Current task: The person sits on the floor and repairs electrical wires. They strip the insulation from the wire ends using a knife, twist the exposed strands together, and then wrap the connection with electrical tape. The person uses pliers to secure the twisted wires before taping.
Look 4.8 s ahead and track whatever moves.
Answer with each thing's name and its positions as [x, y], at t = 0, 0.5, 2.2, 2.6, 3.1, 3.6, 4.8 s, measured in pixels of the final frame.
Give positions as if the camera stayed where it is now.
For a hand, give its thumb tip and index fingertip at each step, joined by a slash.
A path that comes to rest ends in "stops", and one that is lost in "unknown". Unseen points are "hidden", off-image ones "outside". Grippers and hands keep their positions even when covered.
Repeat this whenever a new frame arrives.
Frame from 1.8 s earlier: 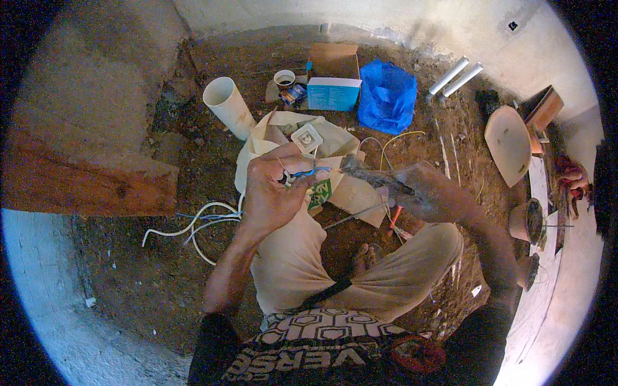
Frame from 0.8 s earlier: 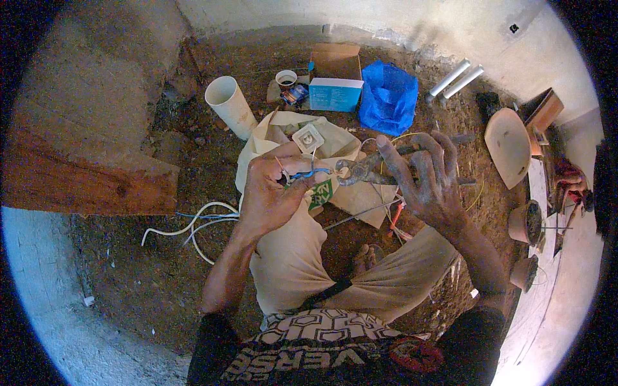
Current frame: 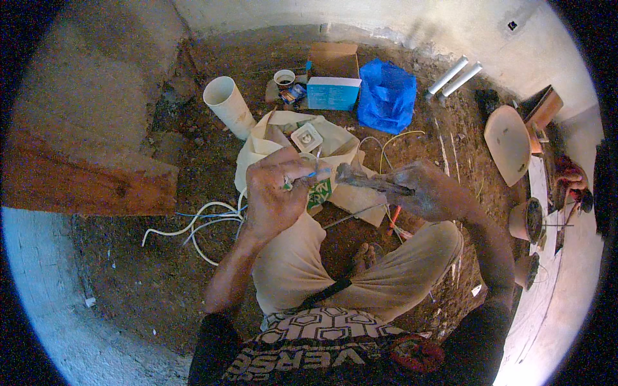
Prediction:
long metal pincer pliers: [380, 183] [393, 162] [380, 175] [392, 162] [390, 156] [386, 159] [388, 153]
bundle of blue and white electrical wires: [305, 177] [298, 166] [300, 170] [297, 168] [295, 170] [295, 172] [302, 170]
right hand: [393, 201]/[378, 181] [405, 166]/[384, 135] [397, 188]/[373, 154] [395, 167]/[382, 132] [395, 156]/[380, 130] [387, 162]/[378, 137] [400, 124]/[387, 123]

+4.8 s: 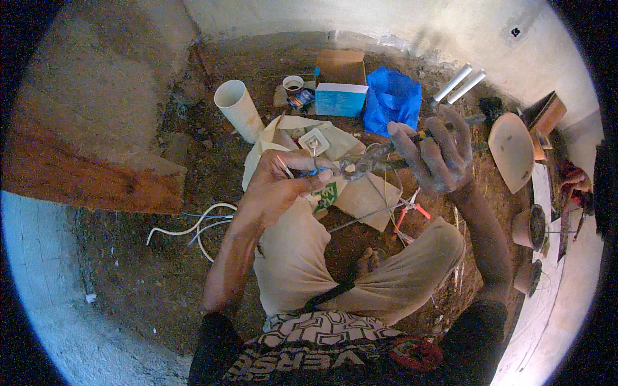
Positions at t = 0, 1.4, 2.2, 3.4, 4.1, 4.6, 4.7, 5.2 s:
long metal pincer pliers: [392, 156] [389, 155] [383, 166] [393, 163] [394, 164] [393, 172] [394, 172] [388, 180]
bundle of blue and white electrical wires: [310, 172] [308, 167] [308, 172] [307, 175] [308, 176] [309, 185] [310, 185] [323, 189]
left hand: [330, 179]/[332, 168] [323, 174]/[325, 168] [323, 173]/[326, 163] [325, 175]/[329, 165] [325, 177]/[330, 166] [322, 177]/[335, 168] [322, 177]/[335, 168] [320, 189]/[340, 172]
right hand: [404, 129]/[392, 127] [403, 133]/[405, 122] [396, 174]/[401, 161] [400, 162]/[383, 131] [402, 165]/[388, 136] [403, 178]/[394, 156] [402, 181]/[395, 160] [396, 201]/[397, 188]

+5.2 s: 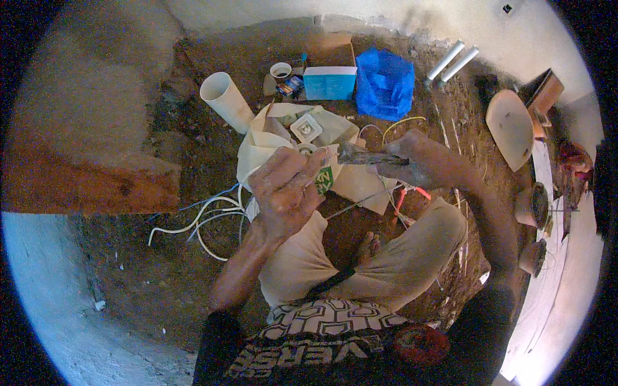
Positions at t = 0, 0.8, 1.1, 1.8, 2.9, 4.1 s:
long metal pincer pliers: [380, 158] [384, 170] [402, 174] stops
bundle of blue and white electrical wires: [311, 170] [267, 137] [270, 134] [254, 124] [292, 129] [314, 137]
left hand: [309, 171]/[326, 151] [276, 144]/[276, 125] [240, 127]/[272, 118] [240, 122]/[258, 114] [286, 118]/[285, 135] [310, 141]/[311, 131]
right hand: [390, 179]/[391, 166] [363, 178]/[367, 175] [327, 143]/[323, 140] [282, 162]/[291, 159] [304, 139]/[305, 116] [323, 158]/[324, 117]

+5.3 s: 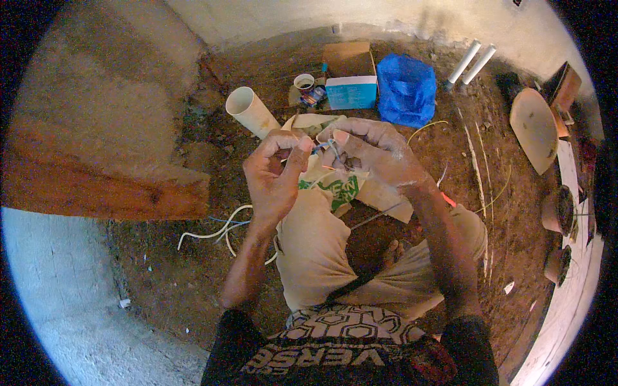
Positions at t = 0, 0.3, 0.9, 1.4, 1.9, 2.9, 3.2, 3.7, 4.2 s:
bundle of blue and white electrical wires: [321, 148] [322, 149] [328, 160] [331, 168] [322, 175] [331, 157] [319, 158] [317, 161] [328, 191]
left hand: [311, 145]/[309, 146] [314, 153]/[311, 152] [322, 165]/[320, 164] [321, 168]/[324, 164] [333, 181]/[337, 165] [319, 163]/[324, 151] [325, 165]/[322, 152] [323, 167]/[326, 147] [331, 200]/[327, 192]
right hand: [338, 137]/[321, 141] [334, 135]/[325, 148] [345, 148]/[344, 163] [344, 167]/[349, 173] [344, 174]/[348, 177] [339, 199]/[338, 172] [345, 182]/[346, 149] [344, 164]/[341, 161] [341, 192]/[345, 199]

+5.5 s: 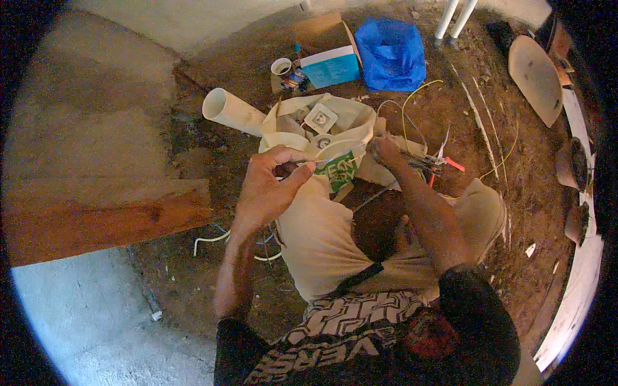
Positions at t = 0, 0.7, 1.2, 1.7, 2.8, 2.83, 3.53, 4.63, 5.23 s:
bundle of blue and white electrical wires: [307, 162] [295, 148] [302, 140] [305, 146] [305, 159] [305, 159] [301, 160] [309, 147] [307, 147]
roll of black electrical tape: hidden [377, 141] [313, 155] [321, 161] [346, 170] [345, 170] [337, 163] [333, 164] [323, 171]
left hand: [313, 166]/[309, 163] [295, 141]/[296, 151] [295, 138]/[293, 148] [297, 139]/[296, 156] [326, 188]/[320, 148] [327, 189]/[322, 147] [325, 178]/[323, 149] [305, 170]/[307, 159] [298, 156]/[298, 153]
right hand: [372, 151]/[371, 145] [366, 137]/[375, 137] [305, 131]/[307, 155] [311, 145]/[316, 164] [363, 146]/[342, 147] [362, 146]/[341, 147] [356, 154]/[341, 152] [352, 158]/[339, 154] [332, 181]/[325, 170]

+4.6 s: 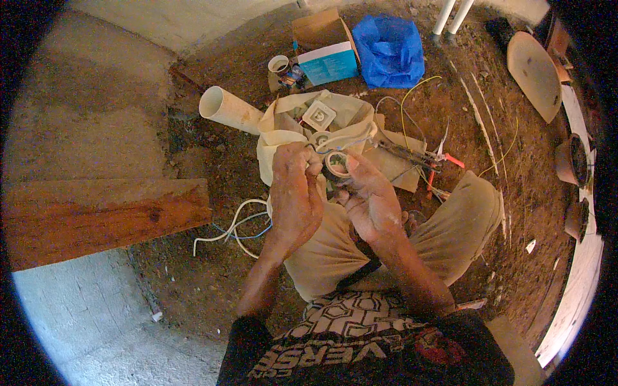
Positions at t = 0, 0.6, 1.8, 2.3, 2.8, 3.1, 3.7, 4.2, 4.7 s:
bundle of blue and white electrical wires: [313, 149] [312, 149] [300, 146] [309, 158] [317, 157] [318, 157] [321, 156] [322, 150] [315, 143]
roll of black electrical tape: [337, 165] [328, 173] [327, 171] [335, 178] [324, 145] [324, 142] [327, 136] [318, 158] [313, 157]
left hand: [309, 172]/[312, 161] [303, 159]/[302, 155] [301, 150]/[303, 137] [306, 161]/[310, 140] [307, 161]/[321, 146] [309, 160]/[320, 143] [308, 162]/[324, 145] [302, 157]/[318, 145] [293, 146]/[310, 133]
right hand: [357, 160]/[343, 155] [337, 184]/[329, 172] [327, 186]/[333, 180] [318, 169]/[322, 158] [320, 166]/[322, 157] [322, 166]/[324, 157] [327, 160]/[328, 155] [322, 172]/[324, 162] [321, 179]/[324, 157]

